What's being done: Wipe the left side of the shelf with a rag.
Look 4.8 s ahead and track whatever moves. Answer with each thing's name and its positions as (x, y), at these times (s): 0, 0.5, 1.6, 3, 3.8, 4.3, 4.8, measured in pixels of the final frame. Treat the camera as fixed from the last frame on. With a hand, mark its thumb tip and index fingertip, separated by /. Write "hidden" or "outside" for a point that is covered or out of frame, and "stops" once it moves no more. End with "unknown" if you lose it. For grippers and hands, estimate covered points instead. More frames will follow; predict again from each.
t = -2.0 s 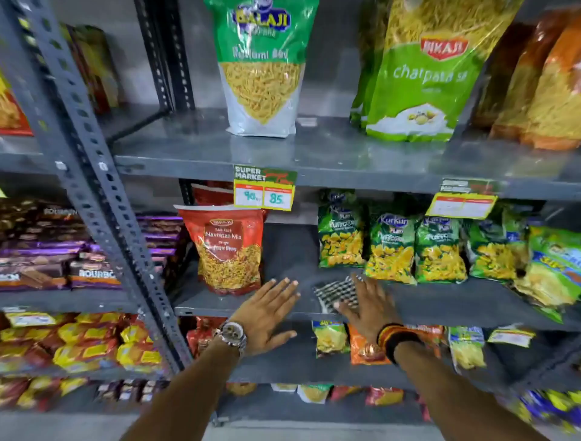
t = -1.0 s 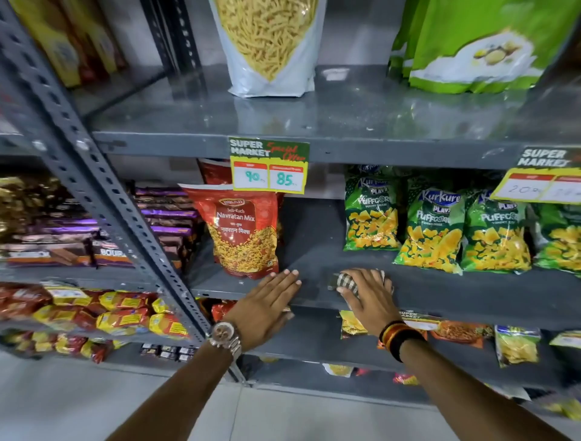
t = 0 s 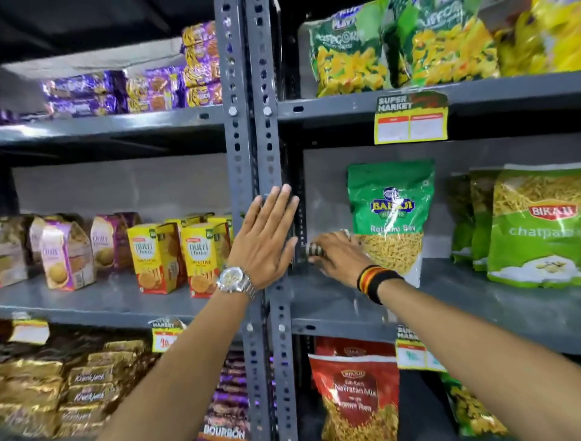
checkered rag: (318, 250) (318, 288) (309, 251) (326, 257) (331, 284) (312, 282) (337, 293)
right hand: (312, 258)/(313, 244) (297, 270)/(310, 276) (323, 254)/(307, 246) (323, 258)/(327, 250) (338, 278)/(321, 276) (317, 276)/(300, 272) (348, 282)/(324, 286)

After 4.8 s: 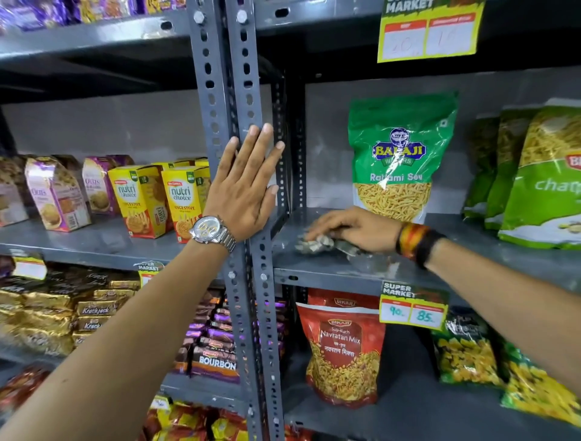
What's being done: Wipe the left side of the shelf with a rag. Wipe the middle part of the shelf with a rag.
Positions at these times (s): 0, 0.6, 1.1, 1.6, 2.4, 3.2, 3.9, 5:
checkered rag: (325, 246) (418, 265) (425, 273) (424, 273) (484, 269) (438, 211) (469, 251) (535, 259)
left hand: (273, 180)/(274, 138) (273, 183)/(275, 140) (332, 266)/(333, 225) (378, 282)/(357, 244) (380, 280)/(361, 244) (424, 285)/(415, 252) (427, 286)/(415, 253) (434, 285)/(414, 253)
right hand: (338, 234)/(311, 237) (426, 253)/(395, 256) (442, 266)/(412, 266) (437, 268)/(410, 266) (502, 263)/(469, 258) (456, 208)/(429, 204) (485, 248)/(456, 244) (530, 250)/(507, 244)

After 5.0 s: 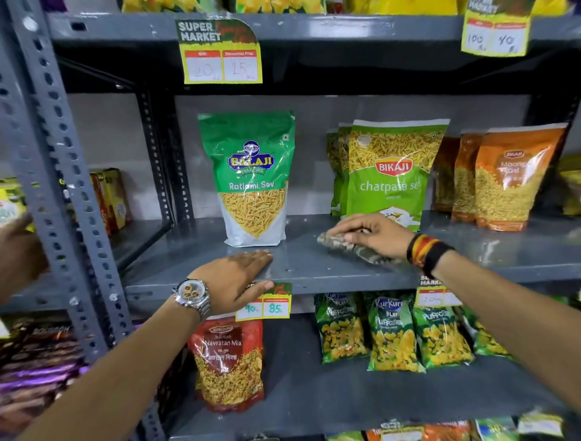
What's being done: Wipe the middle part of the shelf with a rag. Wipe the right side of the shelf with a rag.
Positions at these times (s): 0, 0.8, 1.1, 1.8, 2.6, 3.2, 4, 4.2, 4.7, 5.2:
checkered rag: (350, 246) (367, 271) (385, 230) (412, 247) (420, 243) (451, 249) (472, 225) (451, 222) (414, 212) (438, 227)
left hand: (271, 280)/(269, 253) (273, 282)/(271, 254) (348, 279)/(327, 251) (361, 276)/(335, 252) (404, 270)/(372, 246) (412, 268)/(372, 248) (445, 261)/(403, 238) (471, 265)/(433, 242) stops
right hand: (347, 240)/(333, 237) (372, 264)/(355, 261) (392, 220)/(377, 220) (414, 235)/(398, 235) (416, 234)/(403, 236) (449, 243)/(435, 243) (478, 217)/(462, 217) (453, 211)/(440, 214) (417, 209)/(408, 207) (444, 222)/(428, 223)

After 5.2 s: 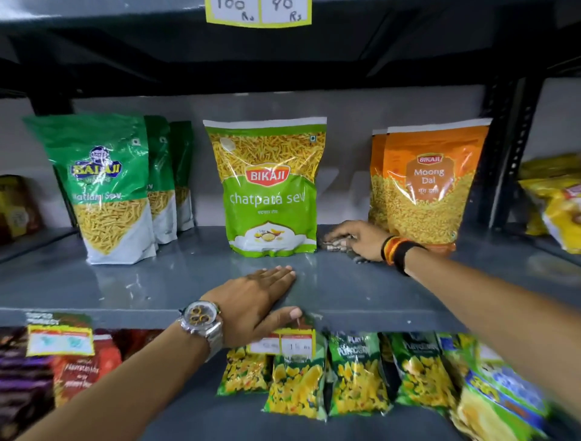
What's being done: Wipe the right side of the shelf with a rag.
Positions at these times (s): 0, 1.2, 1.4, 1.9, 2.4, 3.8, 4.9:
checkered rag: (340, 246) (339, 283) (348, 306) (407, 265) (460, 271) (504, 293) (463, 228)
left hand: (297, 309)/(296, 267) (298, 308)/(291, 271) (297, 310)/(292, 271) (382, 316)/(358, 268) (383, 316)/(357, 270) (456, 310)/(415, 265) (504, 311)/(463, 257)
right hand: (347, 241)/(329, 242) (346, 271)/(325, 268) (355, 297)/(332, 296) (412, 255)/(391, 253) (459, 260)/(438, 259) (520, 288)/(491, 286) (473, 225)/(454, 223)

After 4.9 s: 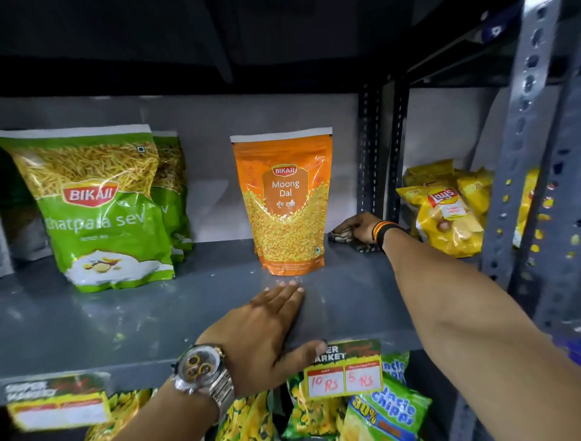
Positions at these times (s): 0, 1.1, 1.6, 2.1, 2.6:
checkered rag: (348, 238) (381, 298) (343, 293) (298, 332) outside
left hand: (322, 344)/(306, 278) (260, 355)/(249, 298) (259, 354)/(249, 296) (255, 358)/(247, 300) outside
right hand: (356, 234)/(339, 233) (392, 288)/(363, 282) (351, 284)/(326, 284) (316, 320)/(287, 323) outside

